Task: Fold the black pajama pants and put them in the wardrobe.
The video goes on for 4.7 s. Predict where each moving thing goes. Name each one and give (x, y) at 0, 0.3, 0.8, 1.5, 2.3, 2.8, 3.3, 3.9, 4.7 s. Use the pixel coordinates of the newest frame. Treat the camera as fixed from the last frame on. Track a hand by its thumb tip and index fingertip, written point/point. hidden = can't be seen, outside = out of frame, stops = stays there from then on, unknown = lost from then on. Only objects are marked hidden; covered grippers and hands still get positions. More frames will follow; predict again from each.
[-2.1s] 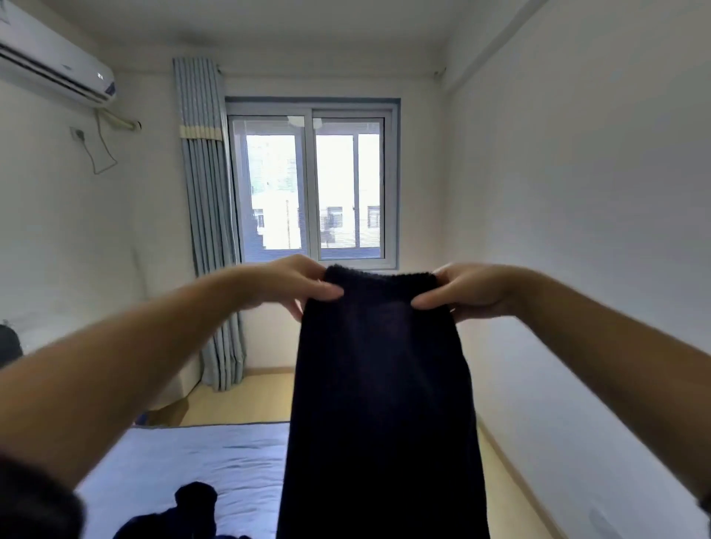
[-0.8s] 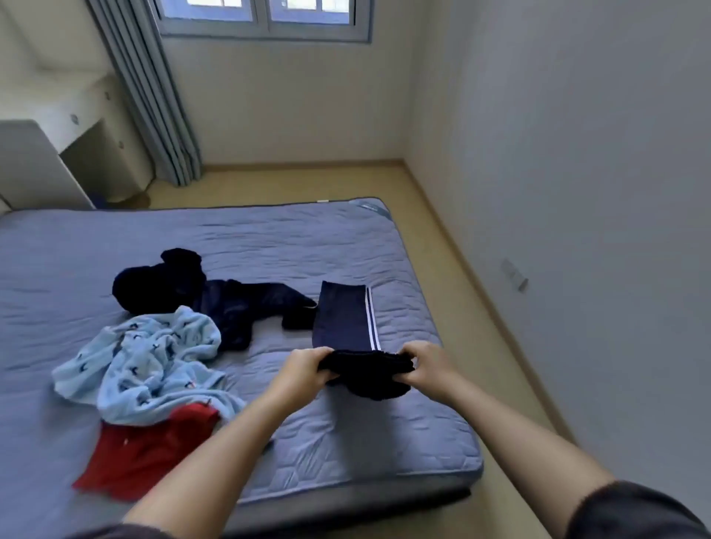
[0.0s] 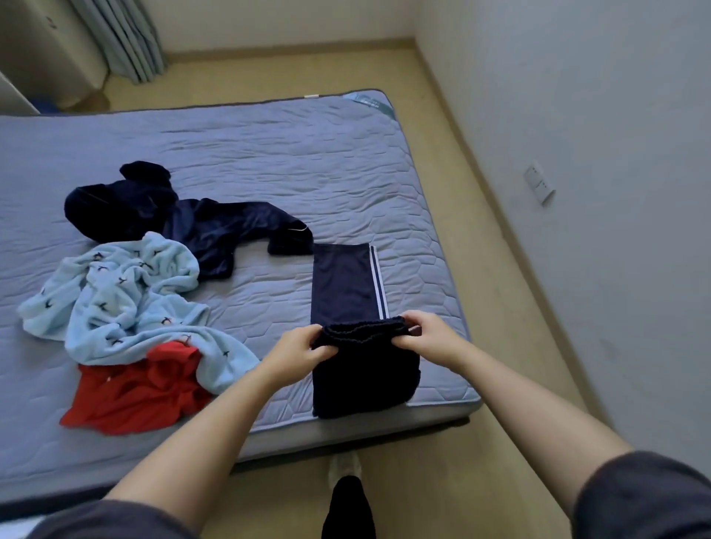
black pajama pants with white side stripes: (361, 345) (355, 307) (352, 314) (351, 313) (356, 315) (357, 313) (358, 314) (357, 313) (362, 337)
left hand: (333, 347)/(332, 344) (334, 261)/(330, 266) (330, 292)/(321, 292) (333, 265)/(324, 264) (332, 329)/(331, 331) (341, 373)/(335, 360) (332, 391)/(329, 390) (327, 365)/(322, 368) (338, 409)/(332, 406)
right hand: (394, 342)/(388, 332) (372, 258)/(370, 254) (372, 289)/(380, 290) (364, 258)/(365, 261) (377, 317)/(375, 318) (382, 363)/(381, 364) (388, 369)/(387, 364) (387, 367)/(389, 369) (404, 394)/(412, 386)

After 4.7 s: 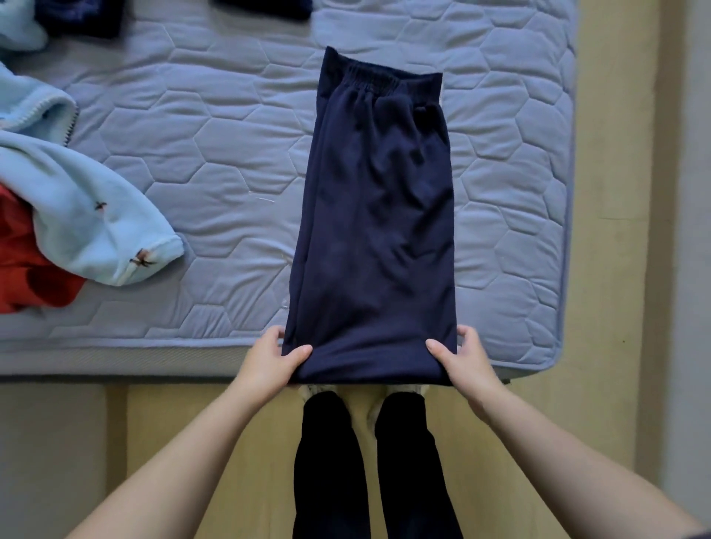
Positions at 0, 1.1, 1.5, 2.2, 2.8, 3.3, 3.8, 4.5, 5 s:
black pajama pants with white side stripes: (375, 228) (379, 146) (382, 144) (379, 161) outside hidden hidden hidden hidden
left hand: (308, 347)/(298, 337) (338, 139)/(321, 142) (353, 100)/(338, 50) (348, 145)/(340, 166) outside unknown
right hand: (426, 342)/(442, 330) (431, 143)/(443, 153) (415, 118)/(445, 70) (429, 153)/(421, 163) outside unknown

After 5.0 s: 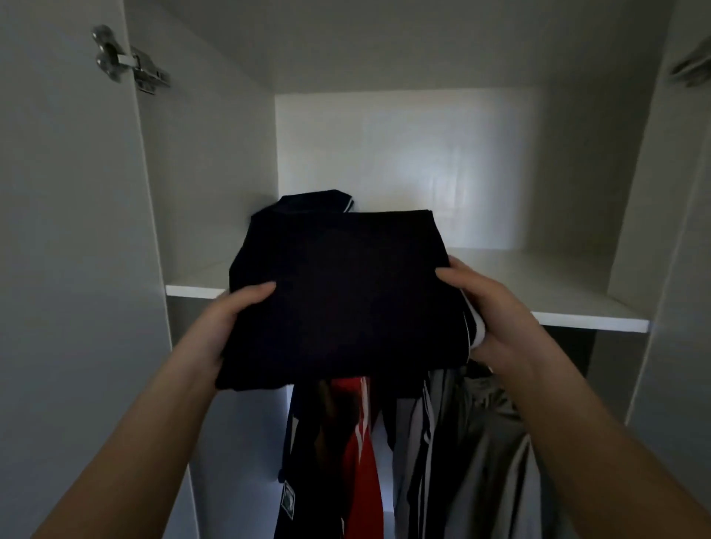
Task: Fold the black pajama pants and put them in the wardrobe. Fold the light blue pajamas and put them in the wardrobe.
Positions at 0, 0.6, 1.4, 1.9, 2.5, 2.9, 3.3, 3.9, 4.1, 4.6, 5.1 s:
black pajama pants with white side stripes: (350, 298) (307, 175) (307, 204) (307, 201) (310, 208) (309, 209) (309, 210) (292, 197) hidden hidden hidden
left hand: (278, 289)/(290, 281) (275, 156)/(281, 163) (279, 197)/(283, 202) (279, 194)/(276, 187) (309, 196)/(309, 186) (306, 197)/(307, 190) (308, 203)/(308, 190) (386, 190)/(391, 181) (489, 243)/(501, 234) unknown
right hand: (432, 276)/(409, 254) (351, 158)/(347, 162) (332, 193)/(328, 199) (334, 188)/(332, 193) (317, 193)/(322, 180) (316, 186)/(318, 187) (322, 210)/(322, 215) (400, 234)/(397, 235) (509, 302)/(509, 304) unknown

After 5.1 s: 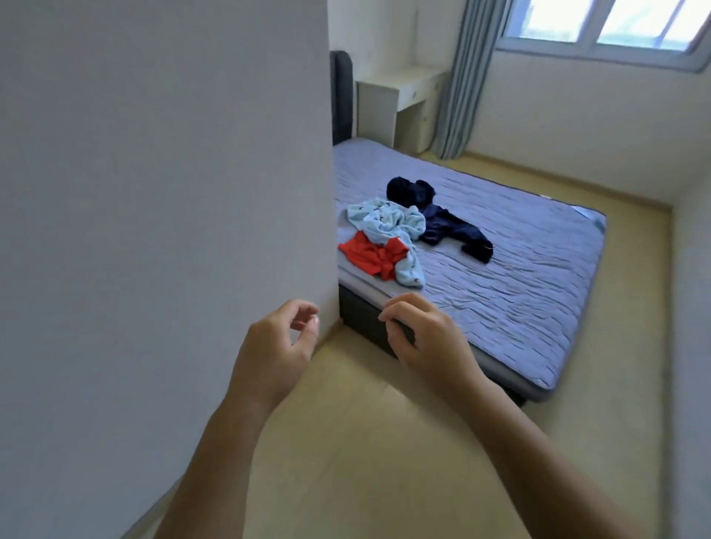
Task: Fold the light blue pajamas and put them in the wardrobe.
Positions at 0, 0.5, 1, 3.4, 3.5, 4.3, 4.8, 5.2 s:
light blue fleece pajama top: (388, 226) (388, 226) (388, 226) (551, 150) (553, 148) (512, 130) (509, 127) (498, 156)
left hand: (316, 319)/(321, 315) (418, 225)/(423, 224) (412, 196)/(416, 193) (529, 116)/(529, 99) (541, 119)/(550, 110) (555, 59)/(561, 63) (524, 42)/(531, 42) (490, 105)/(490, 104)
right hand: (391, 322)/(382, 322) (463, 229)/(457, 228) (441, 202)/(437, 204) (574, 108)/(585, 102) (582, 92)/(589, 96) (534, 160)/(542, 152) (543, 113)/(541, 112) (568, 114)/(569, 126)

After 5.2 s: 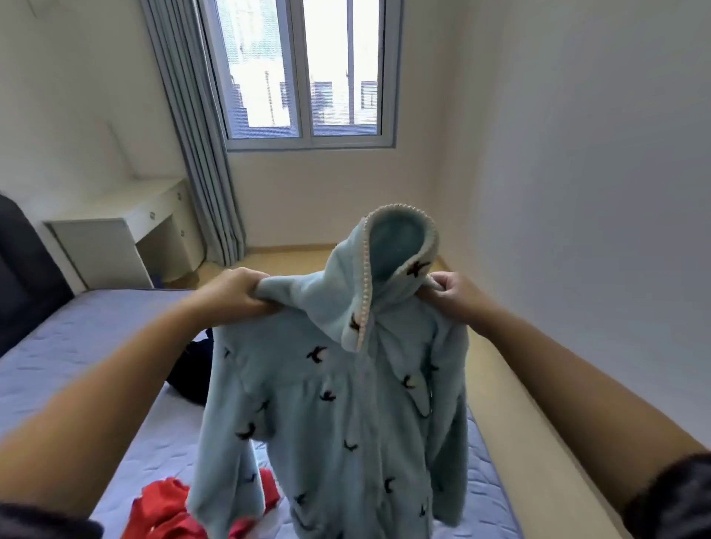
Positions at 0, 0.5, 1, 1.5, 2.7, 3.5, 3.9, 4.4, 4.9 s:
light blue fleece pajama top: (350, 411) (390, 396) (365, 442) (358, 481) (359, 494) (355, 499) (353, 489) (316, 458) (308, 462)
left hand: (278, 307)/(277, 304) (307, 288)/(308, 307) (322, 400)/(323, 399) outside outside outside outside (170, 418)/(178, 412) (143, 506)/(136, 503)
right hand: (411, 287)/(417, 299) (469, 311)/(454, 305) (405, 389)/(404, 394) outside outside outside outside/(363, 523) (265, 471)/(275, 432) (248, 482)/(247, 470)

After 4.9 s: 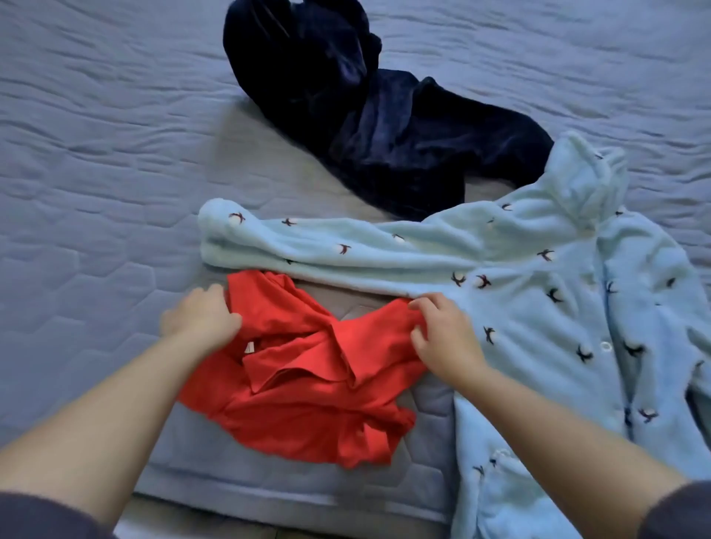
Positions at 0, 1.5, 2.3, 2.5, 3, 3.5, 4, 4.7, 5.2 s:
light blue fleece pajama top: (578, 350) (554, 334) (600, 399) (603, 411) (613, 414) (631, 422) (626, 428) (612, 431) (595, 415)
left hand: (231, 313)/(217, 300) (276, 271)/(263, 244) outside outside outside outside outside outside outside
right hand: (418, 327)/(410, 302) (421, 304)/(421, 270) outside/(609, 519) outside outside outside outside outside outside

